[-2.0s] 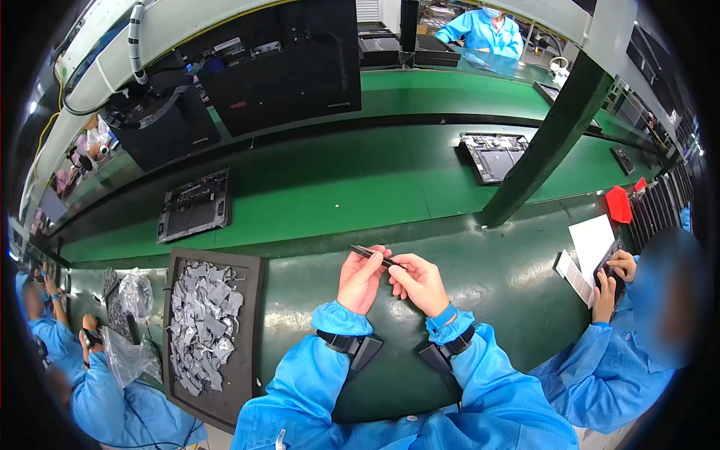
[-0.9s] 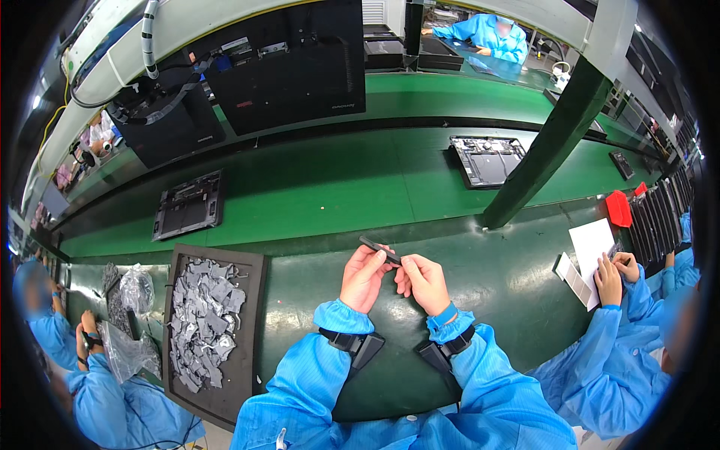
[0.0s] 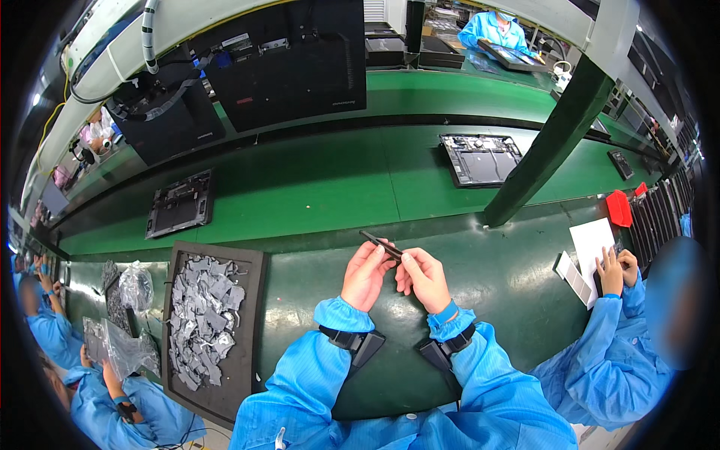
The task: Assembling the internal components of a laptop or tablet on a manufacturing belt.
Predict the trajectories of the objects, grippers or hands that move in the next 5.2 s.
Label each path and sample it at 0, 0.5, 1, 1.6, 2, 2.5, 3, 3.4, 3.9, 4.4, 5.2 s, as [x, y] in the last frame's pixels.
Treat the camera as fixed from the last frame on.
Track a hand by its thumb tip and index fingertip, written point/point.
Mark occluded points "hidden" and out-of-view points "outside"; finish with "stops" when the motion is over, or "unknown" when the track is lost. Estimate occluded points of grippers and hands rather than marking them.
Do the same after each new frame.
black tweezers: [381, 245] [384, 247] [382, 246] [383, 248] [384, 253] [394, 253] [411, 246] [470, 351] [474, 359] [487, 360] [445, 379]
open gray tablet chassis: [481, 159] [481, 159] [481, 159] [481, 159] [481, 159] [481, 159] [481, 159] [481, 159] [459, 159] [411, 209] [396, 332]
left hand: [378, 248]/[386, 240] [376, 248]/[382, 243] [378, 249]/[380, 243] [379, 249]/[383, 243] [378, 249]/[380, 244] [383, 252]/[389, 247] [390, 245]/[396, 242] [405, 187]/[399, 185] [401, 165]/[389, 163] [327, 165]/[326, 171] [406, 349]/[402, 345]
right hand: [404, 256]/[395, 260] [400, 259]/[392, 261] [400, 260]/[392, 260] [402, 258]/[393, 262] [397, 263]/[389, 262] [399, 262]/[389, 259] [406, 254]/[401, 252] [464, 354]/[468, 345] [472, 360]/[473, 353] [480, 357]/[481, 353] [439, 373]/[432, 365]

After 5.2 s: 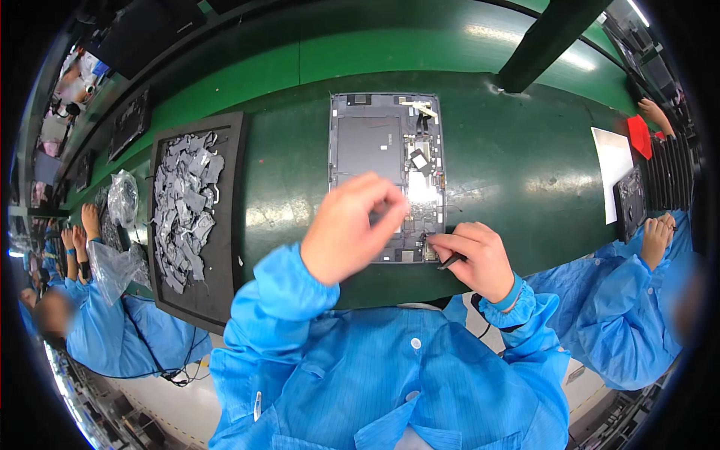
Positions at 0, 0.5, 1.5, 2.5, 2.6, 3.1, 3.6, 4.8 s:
black tweezers: [450, 260] [440, 253] [438, 254] [439, 250] [440, 249] [438, 251] [441, 248] [454, 236]
left hand: [403, 208]/[397, 204] [388, 252]/[384, 249] [400, 261]/[409, 244] [399, 261]/[417, 234] [397, 264]/[418, 236] [397, 267]/[419, 237] [398, 267]/[420, 235] [397, 258]/[423, 231]
right hand: [443, 251]/[435, 240] [435, 243]/[426, 234] [434, 245]/[429, 232] [431, 242]/[431, 231] [431, 243]/[433, 231] [429, 245]/[432, 233] [429, 243]/[433, 231] [433, 226]/[438, 220]

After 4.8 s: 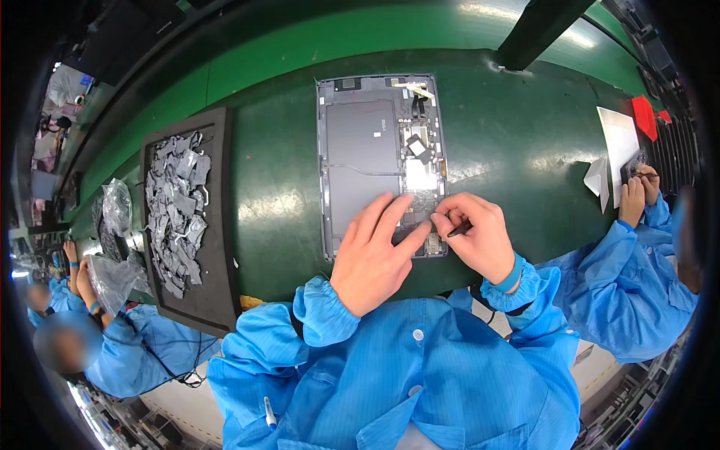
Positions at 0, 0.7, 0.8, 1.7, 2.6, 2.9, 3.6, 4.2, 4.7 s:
black tweezers: [459, 229] [454, 224] [455, 224] [457, 218] [494, 202] [494, 202] [471, 199] stops
left hand: [399, 253]/[426, 224] [402, 249]/[423, 226] [401, 248]/[423, 225] [412, 256]/[414, 222] [411, 257]/[409, 220] [413, 258]/[421, 223] [412, 257]/[417, 219] unknown
right hand: [437, 218]/[442, 212] [437, 216]/[444, 209] [437, 215]/[444, 209] [462, 227]/[453, 208] [448, 234]/[435, 221] [478, 207]/[470, 199] [457, 204]/[458, 194] stops

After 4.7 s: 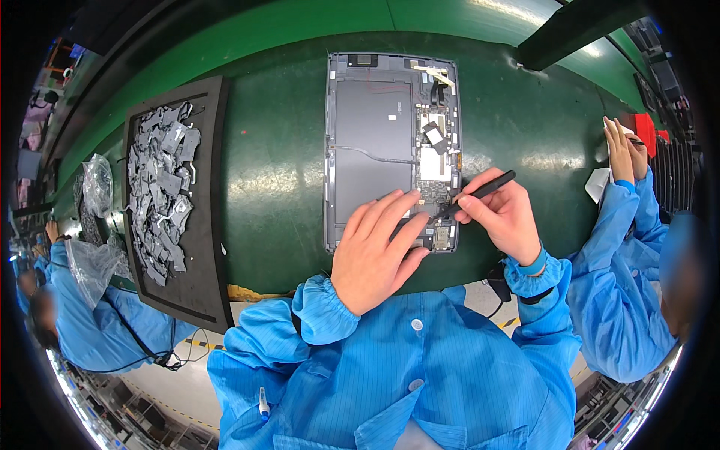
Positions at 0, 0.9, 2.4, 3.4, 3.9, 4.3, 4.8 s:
black tweezers: [478, 192] [481, 190] [479, 191] [494, 145] [490, 146] [491, 153] [487, 125]
gray flexible cable piece: hidden hidden hidden hidden [182, 202] [172, 216] [379, 145]
right hand: [463, 200]/[466, 190] [464, 198]/[469, 188] [462, 197]/[467, 188] [485, 137]/[471, 132] [483, 139]/[470, 135] [483, 146]/[469, 141] [476, 129]/[468, 121]

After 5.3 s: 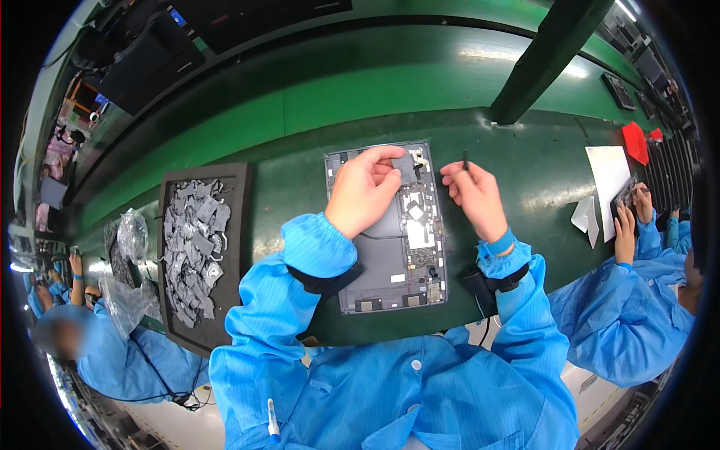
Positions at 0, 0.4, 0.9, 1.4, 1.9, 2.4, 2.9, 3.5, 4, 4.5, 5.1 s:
black tweezers: [466, 168] [473, 179] [468, 181] [467, 181] [468, 181] [471, 183] stops
left hand: [395, 174]/[399, 155] [403, 168]/[411, 154] [403, 167]/[412, 156] [416, 196]/[416, 188] [416, 198]/[418, 191] [416, 197]/[416, 188] [416, 194]/[416, 189] [415, 194]/[416, 188] [415, 198]/[428, 188] stops
right hand: [452, 169]/[443, 172] [474, 167]/[461, 173] [452, 180]/[450, 178] [454, 179]/[451, 178] [454, 179]/[451, 178] [457, 179]/[456, 179] [454, 182]/[455, 180] [453, 182]/[456, 180] [454, 181]/[456, 180] [453, 180]/[455, 179] [469, 192]/[467, 182]

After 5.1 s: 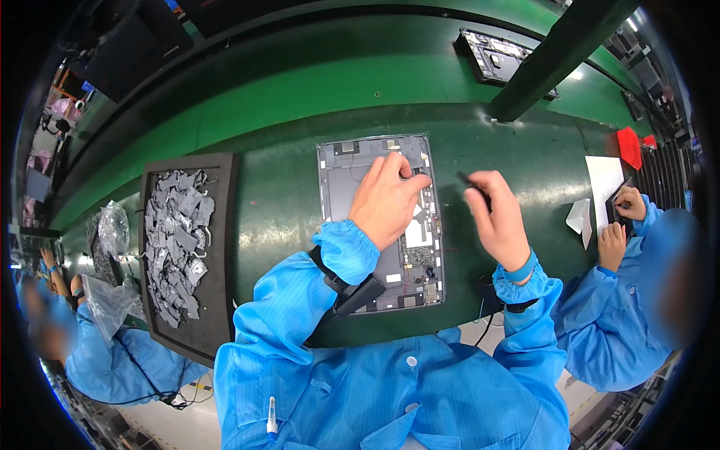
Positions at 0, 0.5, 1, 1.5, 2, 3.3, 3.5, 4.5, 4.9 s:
black tweezers: [472, 187] [468, 187] [474, 200] [445, 194] [452, 191] [450, 202] [451, 200] [456, 268] [441, 268]
open gray tablet chassis: [380, 223] [380, 223] [380, 223] [375, 220] [304, 75] [249, 84] stops
open gray tablet chassis: [504, 62] [504, 62] [504, 62] [504, 62] [504, 62] [478, 55] [472, 48] [384, 229] [379, 217]
left hand: [409, 192]/[425, 182] [411, 194]/[426, 182] [310, 198]/[311, 184] [316, 187]/[309, 182] [245, 98]/[257, 103] [427, 56]/[407, 50] [419, 43]/[406, 42] [354, 115]/[359, 111] [404, 249]/[415, 240]
right hand: [471, 191]/[469, 180] [450, 196]/[441, 189] [457, 193]/[451, 193] [430, 188]/[428, 198] [444, 188]/[448, 184] [447, 202]/[446, 192] [446, 201]/[446, 192] [447, 267]/[443, 256] [434, 272]/[430, 262]

